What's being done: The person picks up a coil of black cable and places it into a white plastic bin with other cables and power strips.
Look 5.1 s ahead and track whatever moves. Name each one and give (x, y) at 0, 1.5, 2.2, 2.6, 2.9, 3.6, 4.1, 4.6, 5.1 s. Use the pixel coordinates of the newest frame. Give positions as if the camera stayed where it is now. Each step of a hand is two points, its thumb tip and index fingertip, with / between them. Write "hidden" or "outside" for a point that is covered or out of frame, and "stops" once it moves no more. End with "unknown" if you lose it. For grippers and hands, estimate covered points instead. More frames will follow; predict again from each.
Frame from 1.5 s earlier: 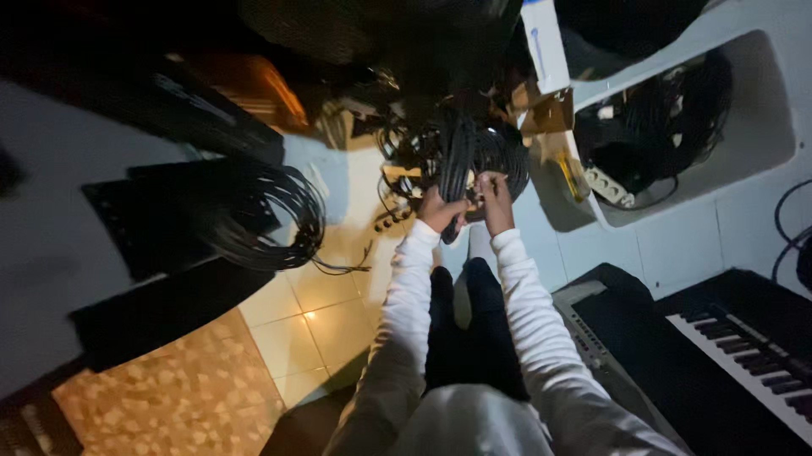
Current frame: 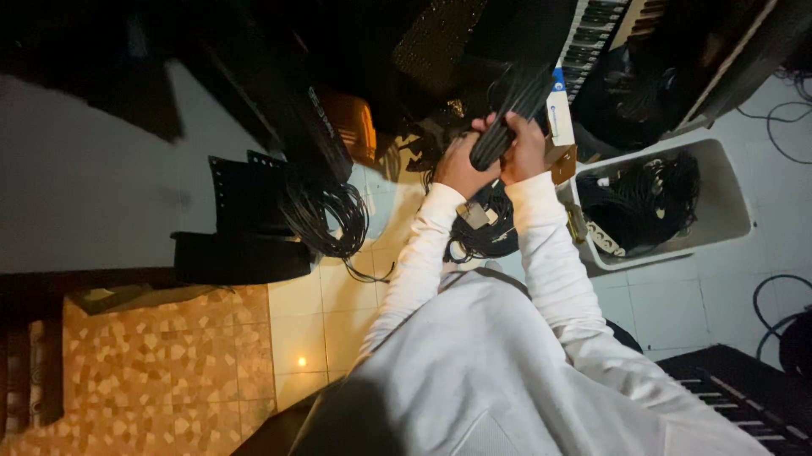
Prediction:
thick black cable coil: (510, 111) (542, 166) (688, 269) (743, 333) outside outside outside outside outside
left hand: (496, 163)/(484, 136) (505, 162)/(504, 137) (649, 248)/(664, 223) (694, 296)/(710, 272) (773, 339)/(780, 312) outside outside outside outside
right hand: (514, 114)/(505, 116) (575, 184)/(585, 166) (722, 296)/(746, 288) (796, 377)/outside outside outside outside outside outside

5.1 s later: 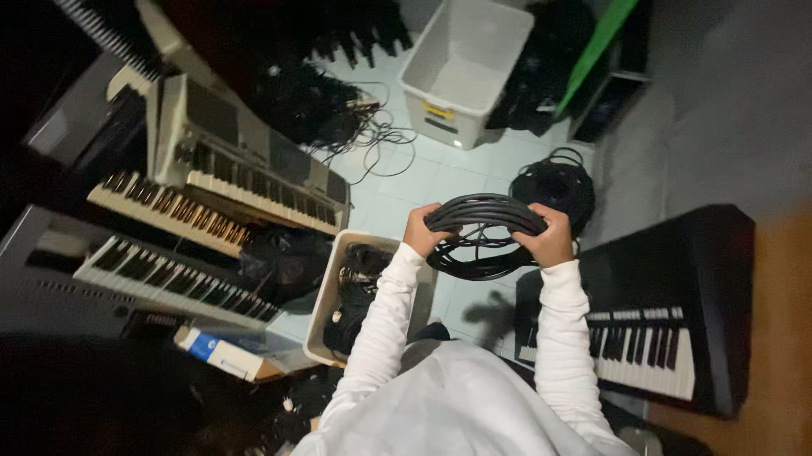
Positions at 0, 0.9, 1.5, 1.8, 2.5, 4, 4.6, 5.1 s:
thick black cable coil: (483, 233) (378, 267) (302, 274) (291, 298) (308, 299) (338, 305) (348, 300) (338, 296)
left hand: (458, 232)/(453, 222) (351, 283)/(339, 269) (292, 307)/(262, 306) (285, 337)/(256, 338) (306, 332)/(289, 329) (335, 323)/(320, 326) (342, 309)/(335, 309) (326, 313)/(317, 316)
right hand: (513, 233)/(518, 222) (413, 265)/(408, 240) (318, 247)/(321, 233) (304, 267)/(304, 254) (318, 277)/(323, 263) (351, 283)/(351, 281) (351, 290)/(347, 285) (327, 287)/(317, 277)

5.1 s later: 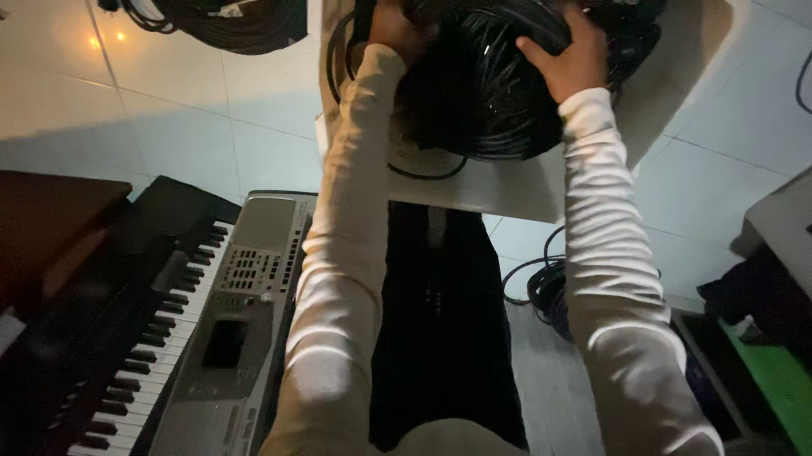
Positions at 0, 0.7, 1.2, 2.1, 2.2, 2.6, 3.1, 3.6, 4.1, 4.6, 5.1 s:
thick black cable coil: (488, 63) (479, 67) (487, 78) (499, 88) (499, 88) (499, 88) (499, 88) (489, 66) (488, 64) (490, 64) (481, 64)
left hand: (432, 19)/outside (380, 93)/(359, 72) (386, 44)/(366, 29) (389, 141)/(366, 129) (391, 137)/(372, 126) (421, 91)/(413, 82) (421, 79)/(408, 75) (424, 94)/(362, 103) (440, 101)/(375, 98) (425, 78)/(358, 63) (449, 34)/outside
right hand: (524, 43)/(551, 6) (530, 15)/outside (550, 101)/(599, 87) (545, 161)/(539, 154) (530, 158)/(515, 151) (507, 158)/(495, 159) (544, 154)/(547, 155) (524, 107)/(581, 100) (540, 102)/(592, 85) (548, 65)/(612, 40) (534, 33)/(570, 2)

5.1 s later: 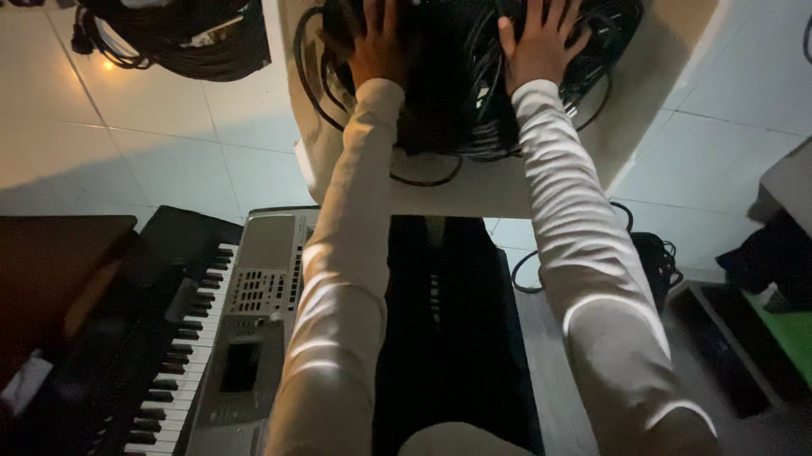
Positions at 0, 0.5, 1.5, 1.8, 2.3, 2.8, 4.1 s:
left hand: (419, 32)/outside (402, 83)/(340, 67) (409, 128)/(383, 106) (415, 140)/(410, 120) (458, 206)/(446, 234) (314, 363)/(314, 388) outside
right hand: (505, 20)/outside (521, 77)/(576, 56) (514, 127)/(546, 106) (521, 158)/(529, 131) (587, 230)/(575, 244) outside/(739, 411) outside

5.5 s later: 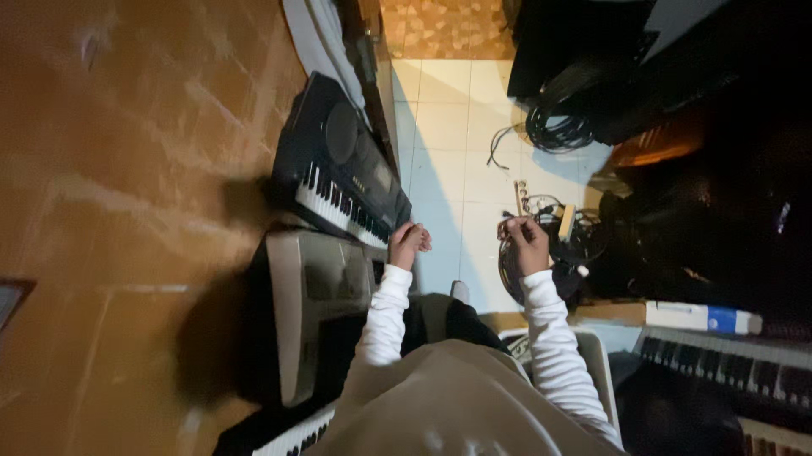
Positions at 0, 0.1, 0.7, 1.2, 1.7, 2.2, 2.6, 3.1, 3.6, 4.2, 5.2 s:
left hand: (418, 226)/(423, 232) (416, 216)/(421, 226) (396, 178)/(401, 184) (426, 120)/(429, 127) (457, 67)/(452, 83) outside outside outside (796, 9)/(783, 17) (726, 32)/(713, 39) (618, 131)/(618, 137)
right hand: (510, 225)/(508, 229) (507, 214)/(504, 220) (477, 156)/(475, 164) (499, 115)/(495, 123) (527, 69)/(523, 76) outside outside (790, 69)/(760, 81) (797, 117)/(783, 120) (755, 109)/(744, 111) (638, 150)/(635, 155)

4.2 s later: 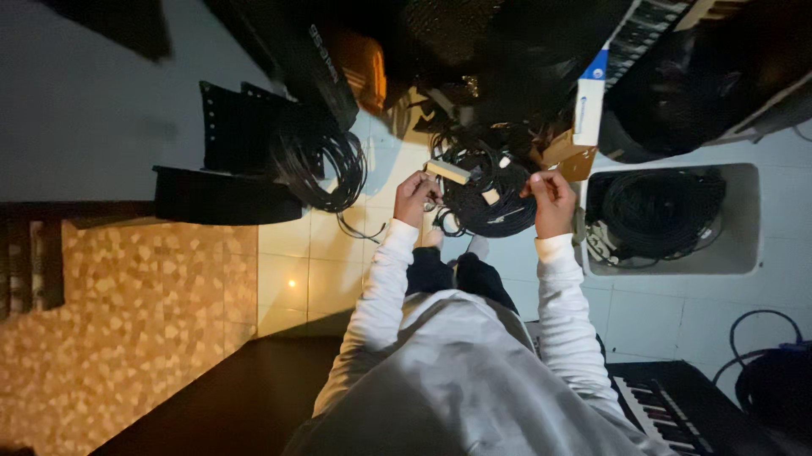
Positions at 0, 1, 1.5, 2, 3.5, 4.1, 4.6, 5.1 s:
black extension cord with white plug and power strip: (464, 168) (464, 168) (464, 168) (471, 177) (483, 179) (458, 225) (427, 255) (425, 259)
left hand: (430, 178)/(433, 187) (451, 225)/(454, 225) (467, 216)/(468, 210) (477, 214)/(475, 203) (485, 243)/(483, 218) (472, 232)/(470, 207) (470, 209)/(465, 197) (467, 196)/(465, 186)
right hand: (534, 176)/(531, 181) (494, 225)/(496, 226) (490, 211)/(502, 203) (490, 207)/(510, 203) (486, 208)/(482, 205) (479, 201)/(470, 202) (473, 183)/(455, 176) (470, 182)/(446, 178)

